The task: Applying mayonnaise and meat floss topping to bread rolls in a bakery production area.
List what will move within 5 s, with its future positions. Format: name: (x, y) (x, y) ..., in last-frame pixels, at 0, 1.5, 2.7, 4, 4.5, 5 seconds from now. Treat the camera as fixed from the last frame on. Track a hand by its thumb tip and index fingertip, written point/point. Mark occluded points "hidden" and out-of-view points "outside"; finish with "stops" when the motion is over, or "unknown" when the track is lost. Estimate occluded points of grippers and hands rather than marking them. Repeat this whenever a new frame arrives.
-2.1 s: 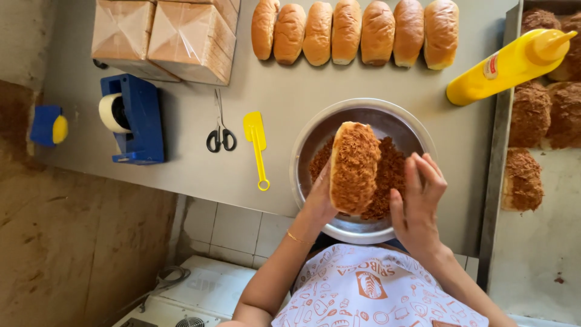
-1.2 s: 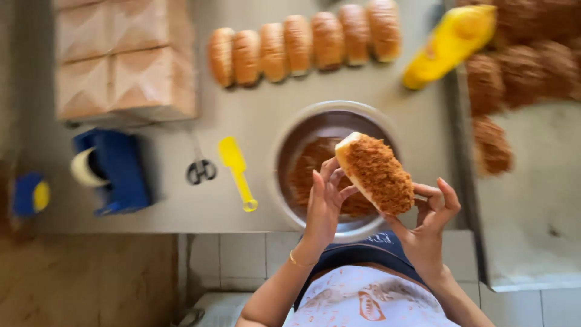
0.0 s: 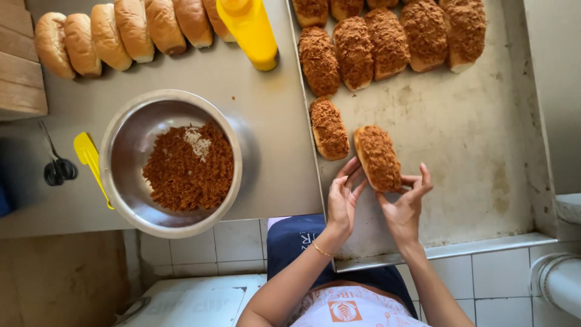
floss-topped bread roll: (378, 159) (338, 120) stops
slim golden bread roll: (219, 16) (219, 16) outside (99, 118) (113, 123) (116, 141)
darker brown bread roll: (192, 20) (192, 20) (192, 20) (192, 20) (226, 13) (135, 56)
steel bowl of meat floss: (171, 163) (171, 163) (189, 167) (148, 169) stops
left hand: (347, 177)/(356, 156) (188, 208)/(183, 191) (135, 190)/(138, 172) (116, 142)/(69, 125) (120, 134)/(67, 120) (119, 153)/(72, 139)
right hand: (374, 194)/(426, 166) (231, 197)/(235, 201) (239, 33)/outside (157, 33)/(147, 4) (228, 44)/outside (143, 85)/(162, 32)

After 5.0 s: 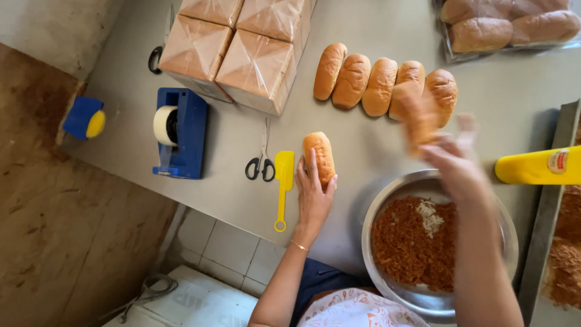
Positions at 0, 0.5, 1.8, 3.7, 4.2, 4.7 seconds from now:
darker brown bread roll: (418, 118) (345, 146) (343, 152) stops
yellow squeeze bottle: (548, 166) (548, 166) (556, 163) (447, 127) (482, 140) hidden
left hand: (335, 179)/(312, 150) (338, 176)/(311, 147) (373, 238)/(359, 218) (348, 197)/(346, 166) (345, 195)/(343, 164) (345, 197)/(346, 170)
right hand: (430, 152)/(465, 117) (344, 168)/(375, 123) (570, 180)/(518, 160) (413, 137)/(458, 124) (517, 159)/(520, 156) (495, 105)/(523, 89)

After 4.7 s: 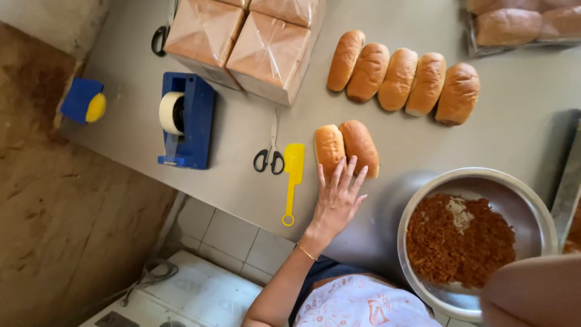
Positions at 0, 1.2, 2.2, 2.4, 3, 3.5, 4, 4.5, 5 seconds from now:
yellow squeeze bottle: hidden (402, 89) (435, 122) (383, 107) (367, 124) (419, 135) (426, 124) (476, 134) (538, 110)
left hand: (364, 196)/(367, 168) (363, 202)/(368, 173) (344, 197)/(341, 177) (334, 199)/(326, 174) (332, 200)/(314, 175) (332, 201)/(313, 178) (331, 202)/(312, 180) (326, 203)/(311, 182) (328, 210)/(319, 190)
right hand: (545, 103)/(575, 86) (379, 90)/(425, 68) (424, 119)/(461, 101) (366, 109)/(408, 90) (363, 118)/(400, 99) (430, 121)/(457, 110) (418, 112)/(453, 101) (500, 114)/(498, 110) (544, 112)/(496, 100)

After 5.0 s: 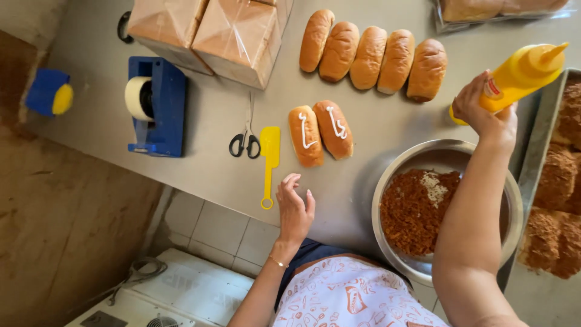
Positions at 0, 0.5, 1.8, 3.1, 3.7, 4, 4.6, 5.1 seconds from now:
yellow squeeze bottle: (507, 84) (495, 90) stops
yellow plastic spatula: (269, 162) (270, 162) (339, 170) (406, 151) (409, 155) (408, 155) (382, 113) (377, 117)
left hand: (309, 195)/(299, 175) (275, 186)/(263, 180) (333, 202)/(328, 200) (280, 154)/(272, 122) (329, 190)/(299, 163) (338, 190)/(316, 162) (333, 193)/(313, 169) (334, 191)/(314, 171)
right hand: (517, 89)/(472, 80) (502, 110)/(478, 88) (325, 190)/(325, 179) (397, 169)/(374, 164) (398, 170)/(373, 166) (397, 170)/(374, 168) (336, 148)/(364, 131) (338, 153)/(370, 136)

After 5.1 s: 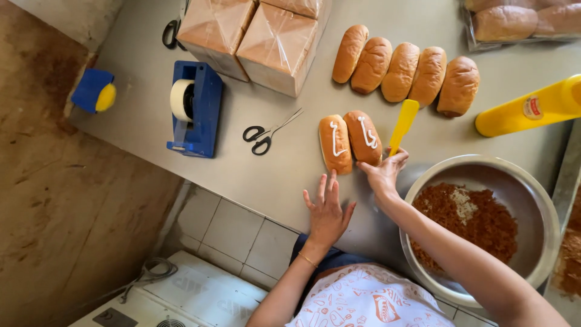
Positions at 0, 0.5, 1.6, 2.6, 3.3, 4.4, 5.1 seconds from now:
darker brown bread roll: (363, 138) (371, 133) (334, 213) (330, 219) (327, 222) (324, 215) (329, 215)
yellow plastic spatula: (400, 133) (418, 124) (391, 198) (389, 221) (387, 225) (372, 238) (379, 207)
left hand: (354, 201)/(336, 181) (359, 175)/(359, 161) (307, 197)/(340, 187) (303, 206)/(325, 199) (304, 212)/(329, 192) (302, 193)/(334, 187) (304, 192)/(328, 194)
right hand: (358, 165)/(391, 151) (372, 152)/(411, 144) (410, 220)/(397, 199) (414, 232)/(389, 215) (415, 233)/(385, 217) (396, 241)/(371, 232) (397, 216)/(380, 204)

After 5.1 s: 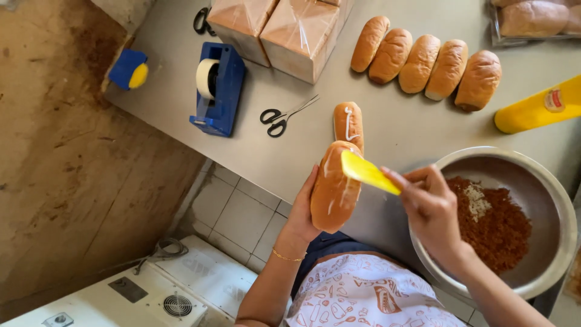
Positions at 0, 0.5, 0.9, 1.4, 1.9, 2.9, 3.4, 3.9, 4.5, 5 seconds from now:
darker brown bread roll: (337, 186) (331, 179) (330, 180) (333, 182) (329, 182) (325, 190) (324, 186) (330, 181) (330, 176) (331, 175)
yellow plastic spatula: (386, 180) (373, 210) (372, 196) (379, 189) (398, 193) (427, 148) (422, 155) (390, 179) (367, 193) (370, 196)
left hand: (315, 164)/(338, 168) (308, 163)/(332, 157) (306, 165)/(330, 157) (311, 153)/(338, 159) (312, 162)/(334, 160) (302, 167)/(336, 160) (307, 161)/(332, 163) (317, 159)/(341, 170) (318, 158)/(339, 165) (319, 163)/(337, 165)
right hand: (403, 190)/(387, 176) (388, 217)/(372, 202) (398, 203)/(368, 187) (391, 202)/(381, 185) (406, 187)/(398, 176) (455, 167)/(424, 137) (425, 142)/(445, 158) (405, 166)/(379, 167) (376, 187)/(348, 185) (377, 185)/(351, 190)

